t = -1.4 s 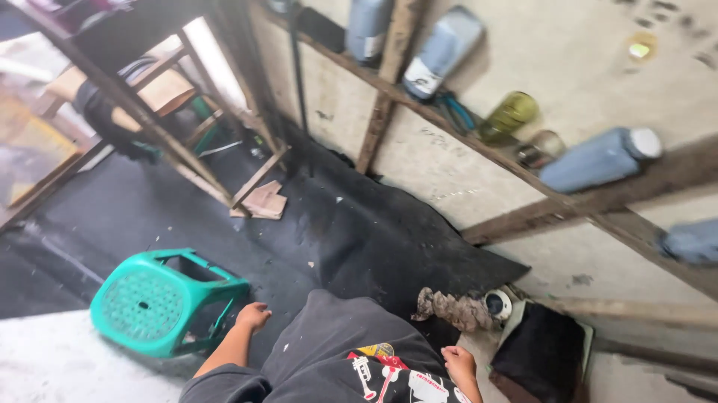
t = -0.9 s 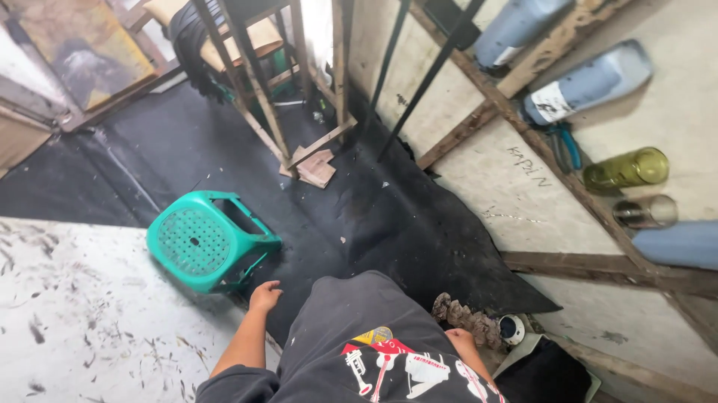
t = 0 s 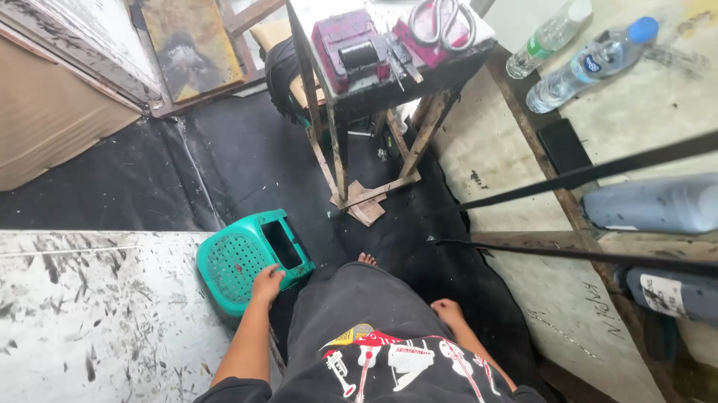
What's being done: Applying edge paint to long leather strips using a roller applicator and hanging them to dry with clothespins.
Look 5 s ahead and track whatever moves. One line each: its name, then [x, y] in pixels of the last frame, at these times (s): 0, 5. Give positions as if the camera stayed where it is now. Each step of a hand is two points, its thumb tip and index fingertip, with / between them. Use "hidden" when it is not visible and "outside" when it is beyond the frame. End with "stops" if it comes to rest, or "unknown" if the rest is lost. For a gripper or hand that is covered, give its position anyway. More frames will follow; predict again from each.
left hand: [286, 275]/[279, 268] [283, 64]/[282, 63]

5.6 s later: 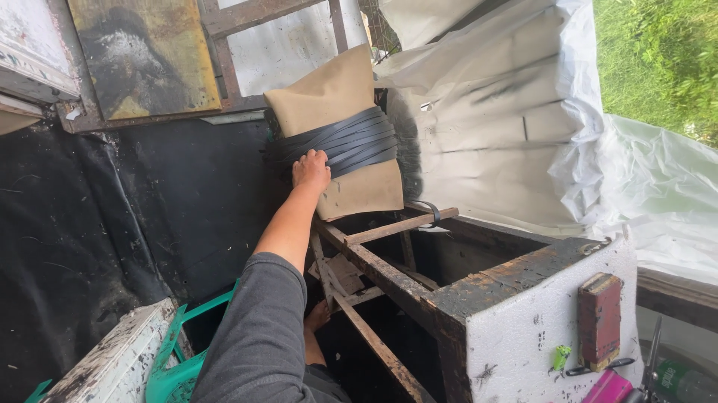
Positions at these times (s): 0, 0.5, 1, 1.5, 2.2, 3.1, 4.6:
long black leather strip: hidden [341, 156] [344, 169] [363, 243] [354, 341] outside outside
left hand: [327, 167]/[324, 161] [338, 163]/[334, 156] [342, 188]/[335, 197] [347, 274]/[346, 272] [355, 360]/[357, 353] [344, 364]/[355, 369] outside

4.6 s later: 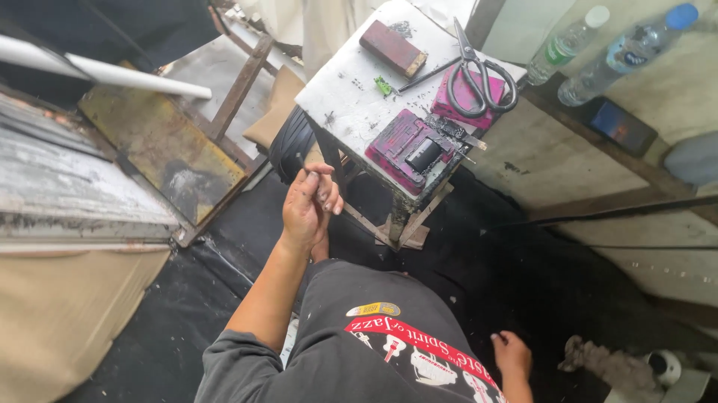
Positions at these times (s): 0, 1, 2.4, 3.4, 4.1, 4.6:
long black leather strip: [319, 190] [404, 253] [397, 219] [409, 214] [371, 199] [329, 99]
left hand: [314, 173]/[329, 171] [215, 197]/[206, 205] [393, 210]/[395, 226] [400, 215]/[400, 228] [357, 202]/[363, 200] [294, 90]/[295, 85]
right hand: [494, 334]/[501, 333] [602, 347]/[611, 341] [421, 217]/[428, 198] [426, 219]/[435, 202] [479, 221]/[502, 201] [476, 189]/[467, 183]

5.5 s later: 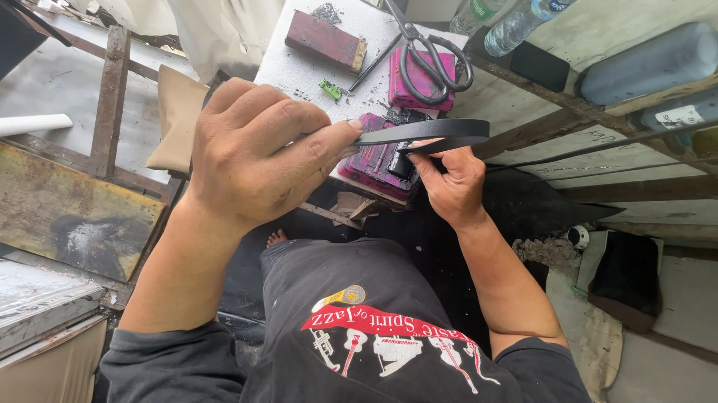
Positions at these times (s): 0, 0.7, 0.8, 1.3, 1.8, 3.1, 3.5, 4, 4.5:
long black leather strip: [387, 134] [338, 109] [314, 100] [255, 69] [252, 83] [302, 116] [302, 116] [304, 117] [399, 151]
left hand: [346, 121]/[353, 131] [297, 105]/[302, 101] [275, 96]/[277, 91] [201, 66]/[197, 58] [196, 69]/[196, 64] [389, 150]/[393, 148] stops
right hand: [414, 154]/[418, 146] [418, 152]/[417, 148] [418, 150]/[420, 151] [416, 146]/[409, 139] [415, 145]/[402, 146] [425, 153]/[416, 158] [442, 159]/[436, 165] [481, 174]/[471, 178] [525, 196]/[514, 197]

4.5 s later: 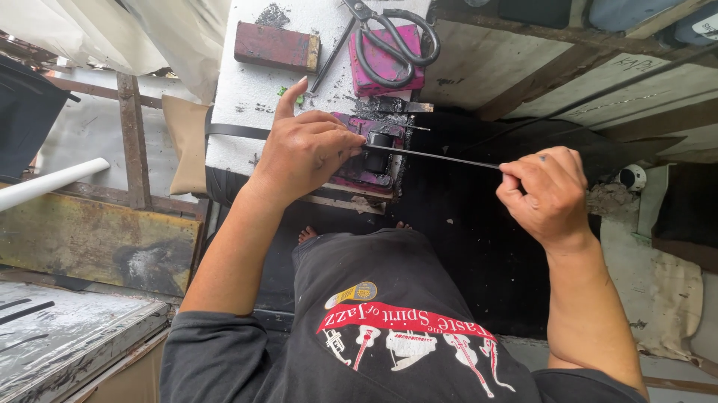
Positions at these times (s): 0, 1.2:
long black leather strip: [368, 146] [410, 155]
right hand: [518, 166]/[505, 170] [630, 208]/[623, 209]

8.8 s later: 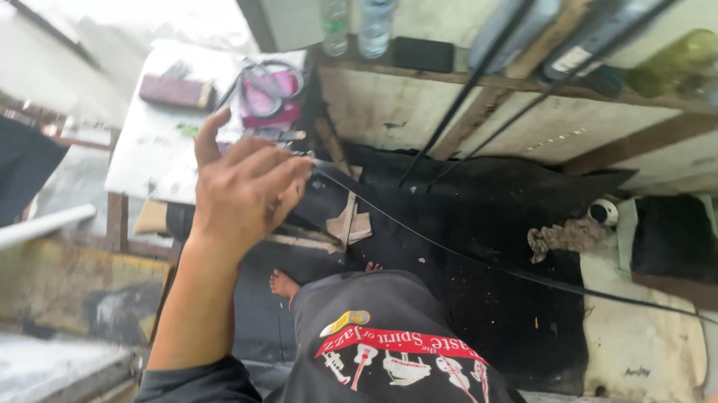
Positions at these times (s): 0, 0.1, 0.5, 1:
long black leather strip: [494, 266] [502, 269] [484, 264] [536, 301]
left hand: [302, 169]/[306, 170] [337, 174]/[338, 178] [457, 193]/[446, 191] [617, 258]/[604, 254]

